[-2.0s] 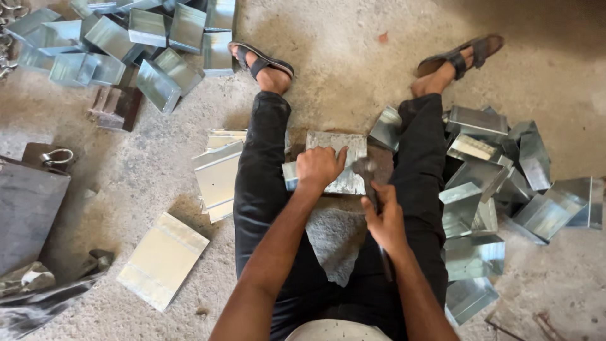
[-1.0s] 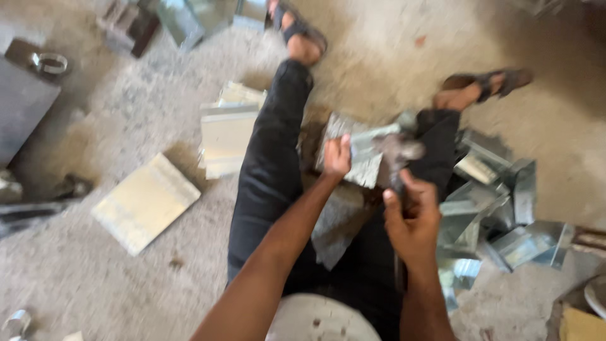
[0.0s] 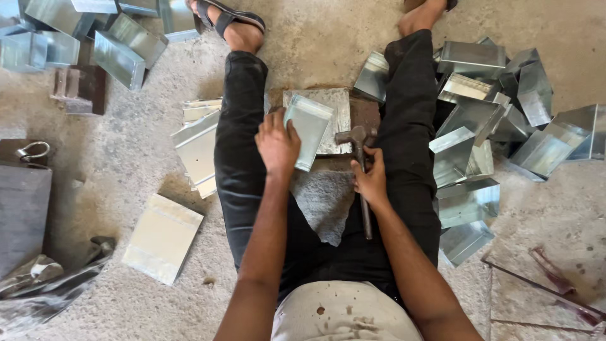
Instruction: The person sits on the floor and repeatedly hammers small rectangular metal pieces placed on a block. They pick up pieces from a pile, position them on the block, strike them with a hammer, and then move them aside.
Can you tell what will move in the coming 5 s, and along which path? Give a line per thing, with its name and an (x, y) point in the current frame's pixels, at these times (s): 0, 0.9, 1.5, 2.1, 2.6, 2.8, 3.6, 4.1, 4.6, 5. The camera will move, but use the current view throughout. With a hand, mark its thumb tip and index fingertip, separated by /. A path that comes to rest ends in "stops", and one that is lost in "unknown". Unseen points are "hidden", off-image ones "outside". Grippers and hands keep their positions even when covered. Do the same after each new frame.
ball-peen hammer: (361, 161) (363, 161) (363, 151) (376, 124) (375, 164) (357, 160) (308, 142) (371, 116) (376, 120) (368, 121)
folded sheet-metal box: (307, 131) (314, 145) (307, 146) (304, 134) (301, 135) (321, 122) (321, 122) (326, 120) (320, 126) (314, 128)
left hand: (289, 123)/(282, 111) (317, 128)/(326, 114) (316, 123)/(330, 114) (321, 119)/(320, 119) (310, 124)/(314, 116) (307, 133)/(297, 114) (315, 135)/(302, 120) (309, 137)/(301, 119) (301, 137)/(290, 116) (293, 137)/(291, 119)
right hand: (352, 163)/(362, 152) (356, 160)/(367, 148) (356, 156)/(364, 144) (365, 137)/(377, 120) (364, 173)/(379, 151) (350, 179)/(362, 152) (302, 160)/(303, 132) (363, 129)/(375, 101) (367, 130)/(379, 100) (360, 135)/(370, 108)

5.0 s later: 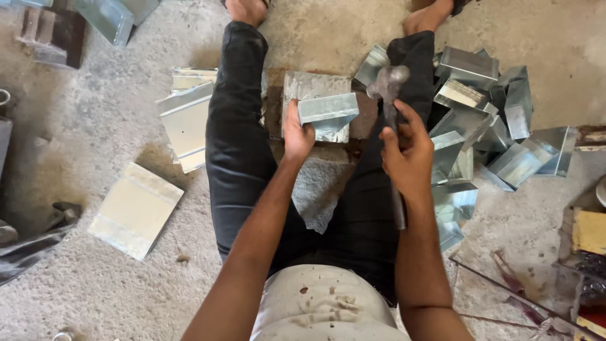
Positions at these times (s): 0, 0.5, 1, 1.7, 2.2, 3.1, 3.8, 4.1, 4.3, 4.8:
ball-peen hammer: (390, 114) (386, 145) (368, 143) (359, 146) (361, 152) (366, 158) (377, 154) (377, 154) (377, 154) (350, 151)
folded sheet-metal box: (328, 114) (307, 128) (302, 130) (267, 131) (287, 126) hidden outside stops
folded sheet-metal box: (447, 155) (447, 155) (447, 155) (447, 155) (447, 155) (447, 155) (454, 149) (411, 121) (340, 134) (316, 136)
left hand: (303, 121)/(304, 102) (292, 119)/(281, 82) (291, 112)/(277, 97) (265, 112)/(268, 103) (260, 105)/(268, 110) (180, 60)/(174, 38) (284, 135)/(290, 130) (278, 132)/(285, 128) (275, 128)/(279, 119) (300, 130)/(291, 111)
right hand: (381, 126)/(395, 100) (367, 144)/(378, 124) (350, 153)/(360, 135) (350, 152)/(354, 138) (351, 154)/(355, 138) (344, 162)/(352, 148) (443, 149)/(458, 146) (387, 157)/(387, 142) (354, 176)/(349, 168) (349, 160)/(350, 150)

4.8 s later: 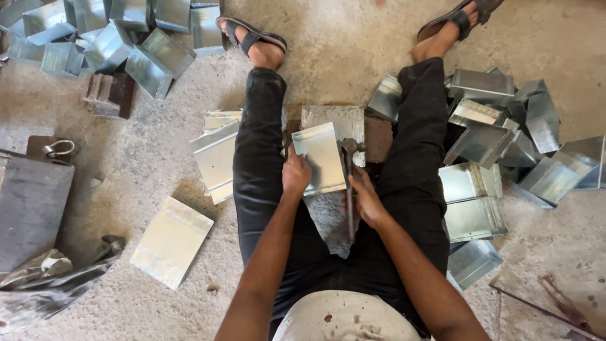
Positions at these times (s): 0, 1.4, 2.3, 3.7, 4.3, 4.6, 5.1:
ball-peen hammer: (349, 170) (382, 159) (380, 135) (332, 149) (408, 135) (381, 154) (393, 136)
folded sheet-metal box: (319, 159) (315, 146) (315, 144) (346, 130) (327, 144) (329, 125) (318, 137)
left hand: (303, 155)/(293, 138) (330, 138)/(334, 129) (332, 132)/(330, 134) (328, 145)/(320, 129) (307, 143)/(302, 124) (310, 127)/(308, 100) (345, 145)/(335, 131)
right hand: (351, 179)/(353, 170) (378, 183)/(391, 162) (381, 166)/(393, 139) (352, 186)/(355, 156) (406, 172)/(423, 145) (379, 169)/(390, 146) (385, 173)/(407, 148)

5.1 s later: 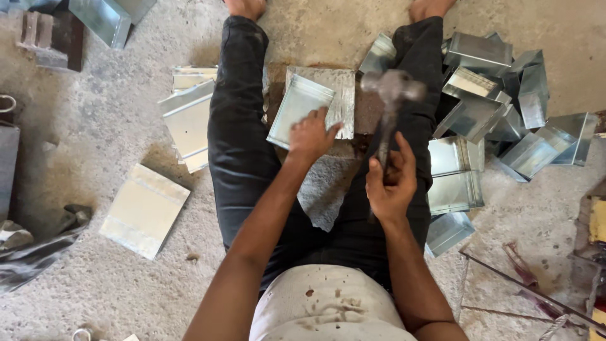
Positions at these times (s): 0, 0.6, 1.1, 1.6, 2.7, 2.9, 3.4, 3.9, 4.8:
ball-peen hammer: (387, 123) (426, 121) (351, 129) (362, 139) (350, 144) (336, 147) (354, 147) (362, 149) (357, 158)
folded sheet-metal box: (300, 114) (303, 115) (306, 121) (296, 113) (322, 98) (324, 95) (283, 108) (300, 120) (306, 131)
left hand: (329, 124)/(319, 108) (282, 106)/(285, 83) (287, 105)/(292, 79) (328, 125)/(323, 115) (289, 109)/(299, 101) (291, 110)/(300, 101) (308, 120)/(308, 102) (326, 120)/(331, 104) (317, 117)/(332, 104)
right hand: (373, 160)/(398, 135) (396, 162)/(433, 139) (347, 156)/(358, 134) (354, 157)/(370, 135) (353, 189)/(360, 163) (350, 178)/(354, 154) (349, 173)/(358, 154) (354, 172)/(364, 154) (355, 175)/(363, 156)

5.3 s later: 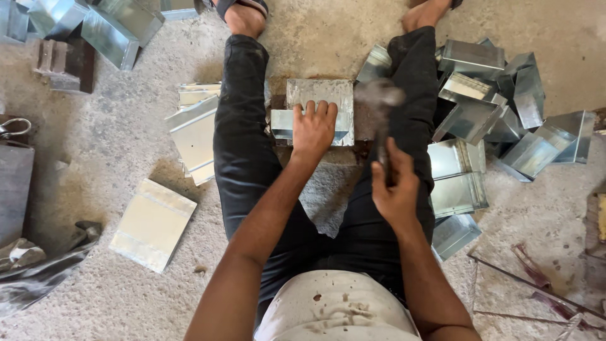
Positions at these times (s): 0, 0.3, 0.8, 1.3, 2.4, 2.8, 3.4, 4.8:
ball-peen hammer: (382, 128) (377, 139) (354, 115) (328, 122) (363, 119) (367, 126) (363, 134) (365, 113)
folded sheet-metal box: (308, 125) (306, 125) (338, 113) (340, 110) (309, 118) (301, 123) (298, 135) (290, 128)
left hand: (329, 115)/(328, 113) (322, 114)/(325, 111) (316, 127)/(311, 108) (318, 125)/(312, 107) (285, 119)/(288, 103) (280, 118)/(273, 95) (280, 131)/(269, 97) (276, 130)/(269, 106)
right hand: (374, 165)/(388, 140) (371, 174)/(381, 149) (354, 164)/(363, 137) (342, 156)/(345, 129) (369, 151)/(373, 122) (370, 157)/(375, 133) (361, 174)/(373, 150) (359, 153)/(371, 133)

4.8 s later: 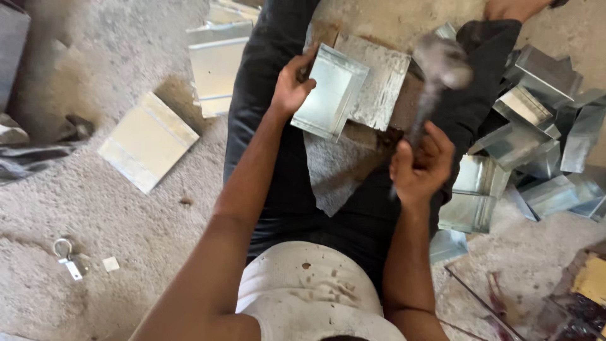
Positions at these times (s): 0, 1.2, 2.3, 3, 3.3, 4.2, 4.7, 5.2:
ball-peen hammer: (426, 104) (398, 122) (418, 129) (409, 111) (402, 109) (404, 130) (430, 134) (430, 134)
folded sheet-metal box: (329, 92) (343, 92) (359, 88) (357, 71) (354, 66) hidden hidden hidden
left hand: (313, 90)/(315, 60) (309, 59)/(320, 67) (339, 81)/(330, 67) (333, 69)/(322, 60) (333, 61)/(324, 44) (280, 57)/(261, 25) (295, 101)/(298, 89) (311, 96)/(316, 89)
right hand: (402, 146)/(423, 128) (377, 136)/(391, 124) (391, 130)/(423, 109) (395, 120)/(411, 105) (388, 122)/(402, 106) (384, 144)/(398, 126) (470, 212)/(496, 213) (464, 220)/(460, 222)

